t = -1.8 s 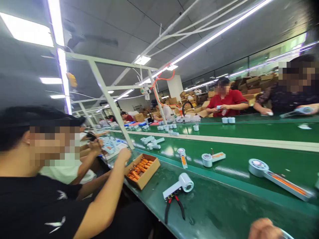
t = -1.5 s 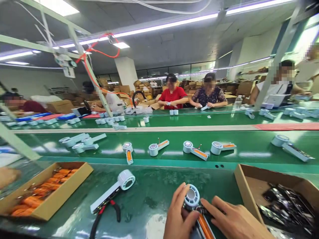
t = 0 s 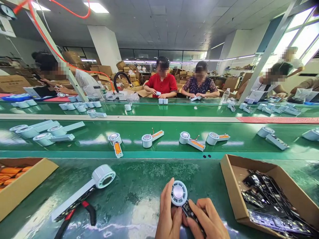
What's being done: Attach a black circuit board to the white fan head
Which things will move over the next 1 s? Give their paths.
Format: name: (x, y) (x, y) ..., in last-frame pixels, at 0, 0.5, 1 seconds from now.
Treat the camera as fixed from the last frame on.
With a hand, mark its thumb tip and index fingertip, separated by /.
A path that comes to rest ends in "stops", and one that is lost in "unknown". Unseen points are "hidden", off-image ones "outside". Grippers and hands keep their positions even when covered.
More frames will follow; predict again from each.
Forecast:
black circuit board: (191, 213) (187, 210) (197, 223)

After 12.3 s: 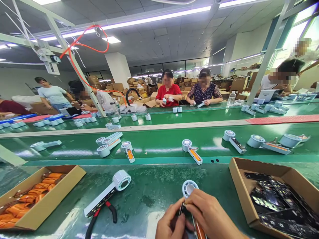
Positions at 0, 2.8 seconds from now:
white handheld fan body: (192, 196) (196, 204)
left hand: (185, 213)/(185, 200) (181, 210)/(185, 186)
right hand: (192, 202)/(190, 213) (200, 214)/(185, 202)

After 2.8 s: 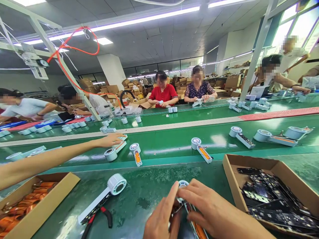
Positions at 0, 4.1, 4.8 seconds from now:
black circuit board: (175, 209) (203, 223) (196, 223)
left hand: (174, 209)/(177, 185) (187, 205)/(182, 185) (184, 208)/(182, 188)

